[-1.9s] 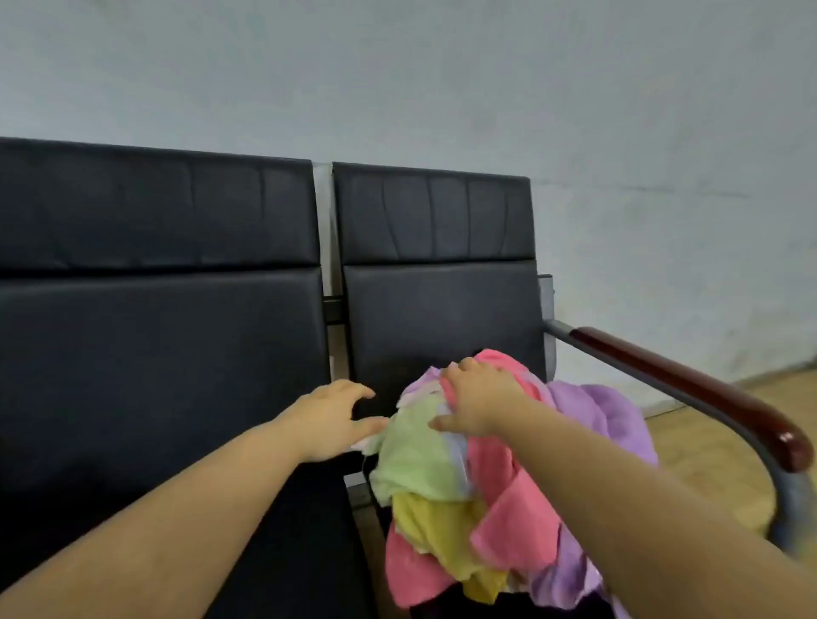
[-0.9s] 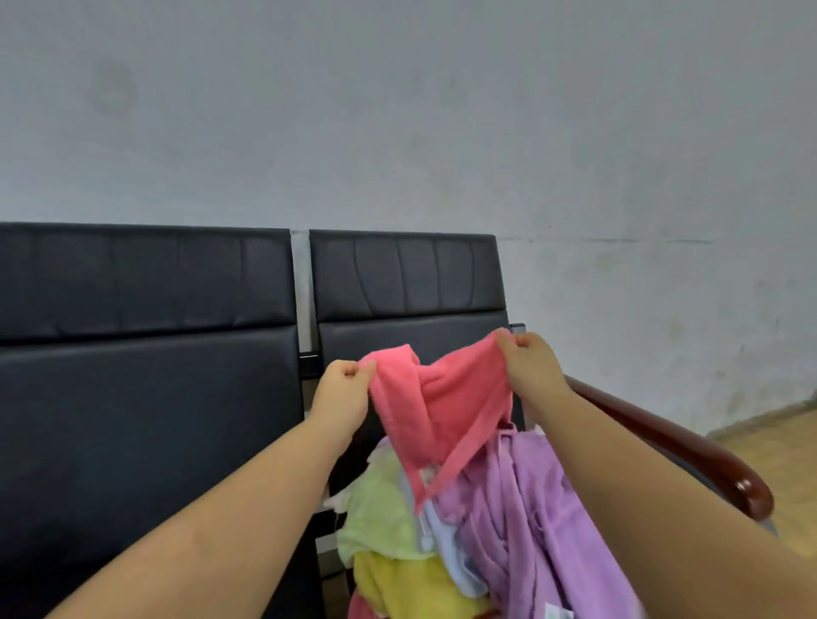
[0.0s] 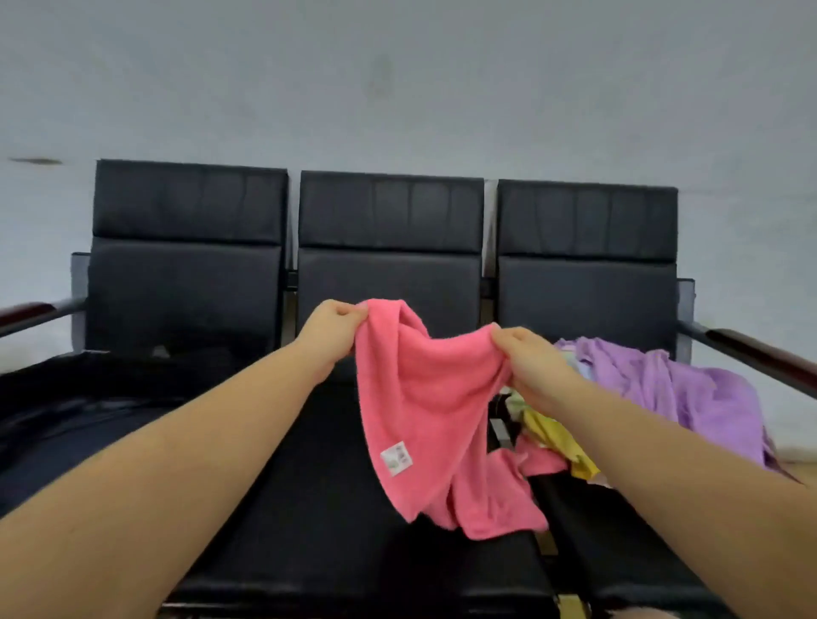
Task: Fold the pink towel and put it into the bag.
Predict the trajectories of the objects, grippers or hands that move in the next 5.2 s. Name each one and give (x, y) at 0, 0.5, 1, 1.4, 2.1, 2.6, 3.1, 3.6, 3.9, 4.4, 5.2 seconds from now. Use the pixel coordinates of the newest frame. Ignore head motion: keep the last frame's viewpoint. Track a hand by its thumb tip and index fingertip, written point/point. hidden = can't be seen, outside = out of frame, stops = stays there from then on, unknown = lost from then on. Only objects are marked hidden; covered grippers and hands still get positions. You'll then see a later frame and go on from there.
pink towel: (434, 421) (408, 518) (351, 591) (378, 600) (409, 604) outside (402, 570) (395, 514) (398, 476) (397, 458) (399, 517)
left hand: (367, 305)/(363, 331) (348, 462)/(348, 469) (387, 483)/(390, 492) (394, 508)/(398, 518) (366, 594)/(342, 585) (278, 546)/(274, 558) (274, 475)/(283, 484) (360, 477)/(328, 447) (367, 440)/(340, 414) (360, 408)/(346, 421) (290, 515)/(274, 504)
right hand: (483, 327)/(477, 354) (435, 488)/(456, 454) (415, 517)/(414, 512) (407, 528)/(432, 535) (483, 485)/(480, 490) (510, 545)/(515, 559) (489, 468)/(491, 466) (426, 470)/(458, 444) (420, 433)/(453, 415) (430, 399)/(444, 404) (492, 499)/(504, 497)

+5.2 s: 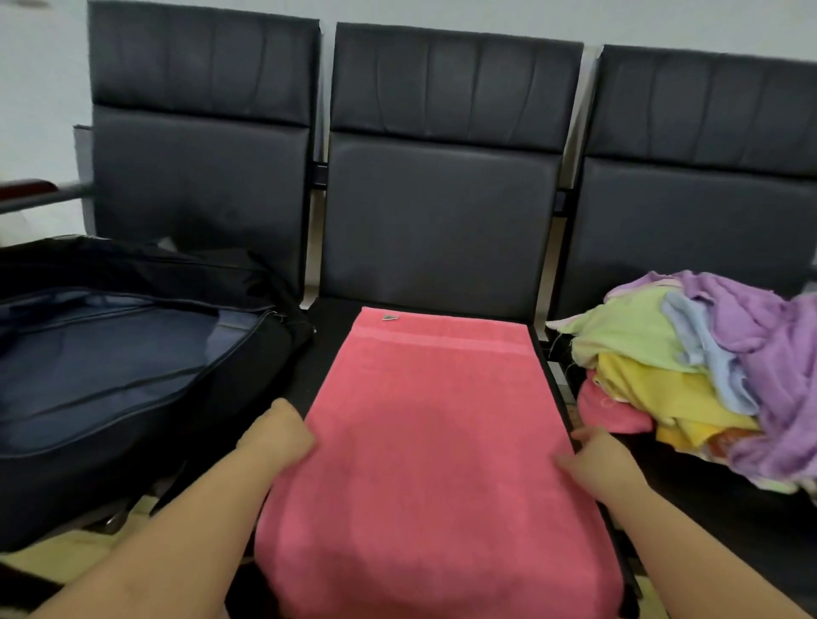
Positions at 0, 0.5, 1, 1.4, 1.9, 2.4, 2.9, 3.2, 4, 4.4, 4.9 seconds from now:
pink towel: (437, 459) (438, 490) (438, 498) (435, 500) (453, 486) (440, 462) (436, 433) (431, 435) (434, 437) (435, 437) (443, 402)
left hand: (308, 441)/(291, 426) (300, 425)/(316, 408) (297, 462)/(306, 466) (224, 334)/(280, 340) (299, 365)/(281, 400) (383, 391)/(347, 333) (385, 422)/(339, 383) (305, 468)/(263, 457) (285, 481)/(274, 494) (292, 492)/(268, 496) (282, 372)/(280, 348)
right hand: (552, 453)/(566, 451) (589, 471)/(570, 460) (590, 509)/(587, 517) (639, 391)/(640, 417) (599, 370)/(609, 396) (492, 403)/(528, 339) (485, 429)/(514, 388) (549, 482)/(571, 461) (587, 503)/(593, 501) (574, 535)/(591, 529) (629, 399)/(622, 400)

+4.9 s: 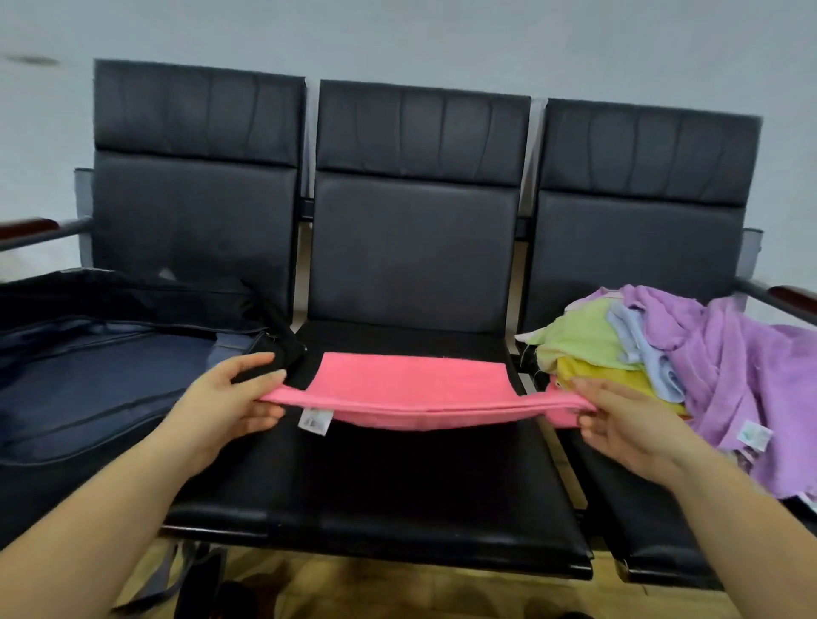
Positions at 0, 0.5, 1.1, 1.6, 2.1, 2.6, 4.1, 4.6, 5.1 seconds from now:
pink towel: (419, 393) (435, 413) (423, 442) (430, 445) (428, 488) (424, 470) (358, 471) (415, 439) (439, 477)
left hand: (283, 373)/(281, 354) (274, 256)/(284, 250) (313, 324)/(319, 318) (301, 336)/(311, 331) (289, 539)/(289, 540) (375, 484)/(344, 426) (280, 485)/(271, 461) (372, 356)/(374, 350) (391, 437)/(379, 420)
right hand: (568, 383)/(563, 385) (609, 284)/(597, 276) (529, 342)/(524, 332) (558, 358)/(552, 356) (559, 508)/(578, 515) (466, 470)/(488, 429) (341, 438)/(340, 432) (458, 420)/(462, 428) (504, 463)/(513, 451)

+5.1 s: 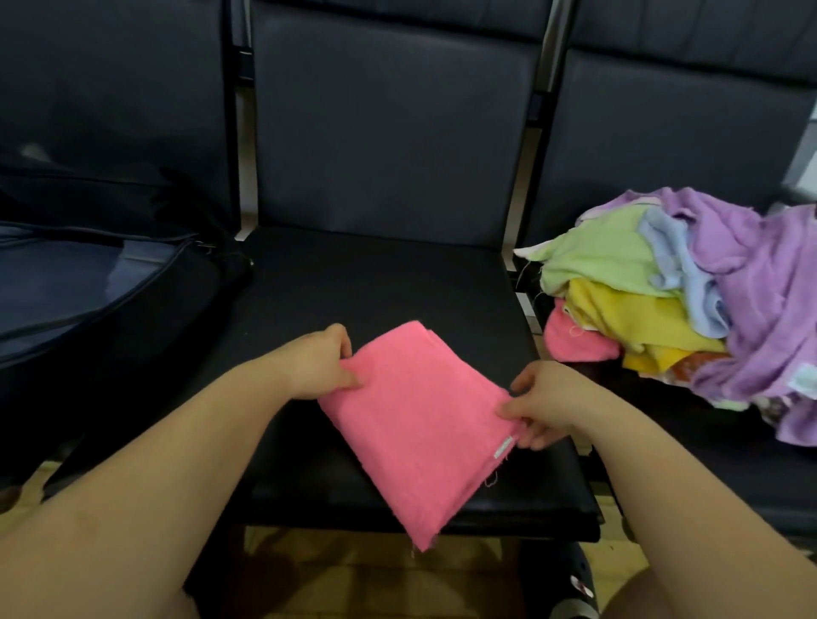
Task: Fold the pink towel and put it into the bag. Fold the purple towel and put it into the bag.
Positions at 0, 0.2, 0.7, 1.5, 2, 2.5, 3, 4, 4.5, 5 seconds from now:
pink towel: (421, 428) (421, 414) (417, 404) (404, 392) (392, 412) (126, 278) outside outside outside outside
left hand: (361, 380)/(347, 359) (356, 410)/(336, 396) (349, 419)/(347, 413) (362, 353)/(319, 351) (386, 388)/(350, 357) (121, 249)/(91, 218) outside outside outside (383, 324)/(378, 287)
right hand: (502, 412)/(512, 396) (494, 371)/(491, 343) (441, 478)/(437, 400) (455, 363)/(457, 341) (374, 418)/(386, 341) (229, 304)/(259, 278) outside/(10, 226) outside/(18, 313) (9, 302)/(52, 272) (401, 325)/(406, 283)

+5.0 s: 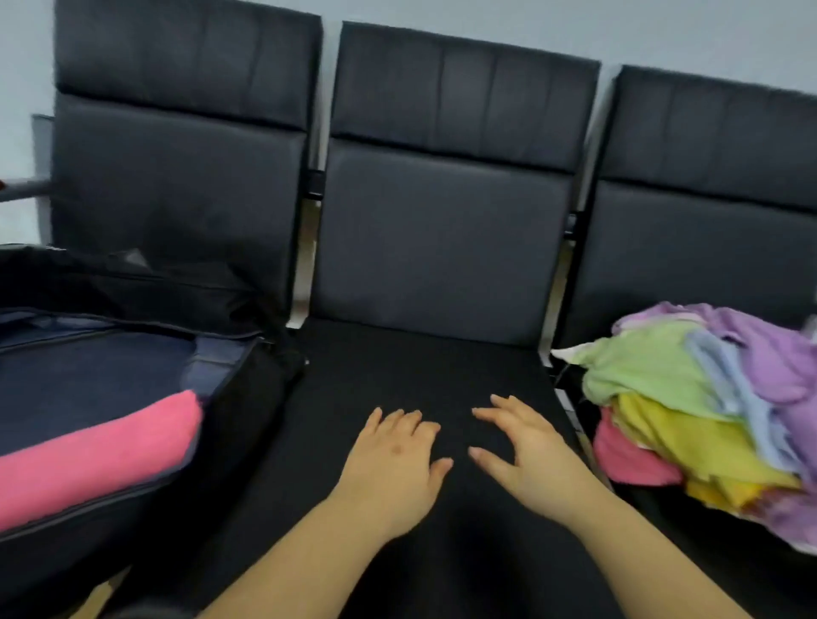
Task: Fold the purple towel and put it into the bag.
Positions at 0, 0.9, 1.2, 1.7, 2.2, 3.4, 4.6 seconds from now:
light purple towel: (763, 351) (763, 351) (780, 365) (766, 438) (776, 424) (646, 417) (419, 591)
darker purple towel with tag: (794, 498) (794, 498) (800, 465) (803, 436) (789, 506) outside outside
left hand: (453, 446)/(443, 403) outside outside outside outside (667, 348)/(674, 362) (441, 498)/(426, 489)
right hand: (468, 445)/(469, 398) outside outside outside outside (693, 381)/(686, 369) (464, 513)/(457, 489)

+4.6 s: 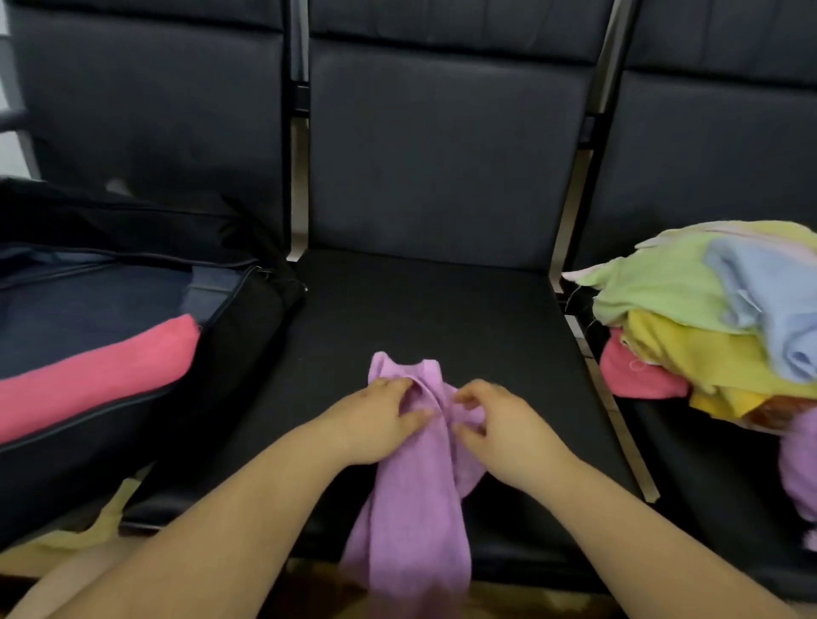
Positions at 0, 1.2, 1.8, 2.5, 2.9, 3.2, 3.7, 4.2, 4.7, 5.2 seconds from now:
light purple towel: (415, 491) outside (455, 541) (443, 429) (442, 366) (438, 357) (445, 401) (453, 458) (449, 501) (461, 520)
left hand: (431, 409)/(420, 403) (235, 563)/(247, 521) (288, 375)/(289, 392) (406, 363)/(368, 319) (417, 307)/(385, 274) (395, 287)/(378, 299) (369, 370)/(348, 322) (301, 447)/(283, 454) (281, 451)/(308, 434) (268, 457)/(281, 470)
right hand: (454, 423)/(449, 401) (598, 524)/(638, 538) (638, 401)/(647, 438) (498, 360)/(525, 332) (489, 305)/(506, 287) (486, 297)/(500, 308) (521, 394)/(523, 326) (576, 451)/(617, 462) (623, 528)/(598, 480) (653, 469)/(652, 495)

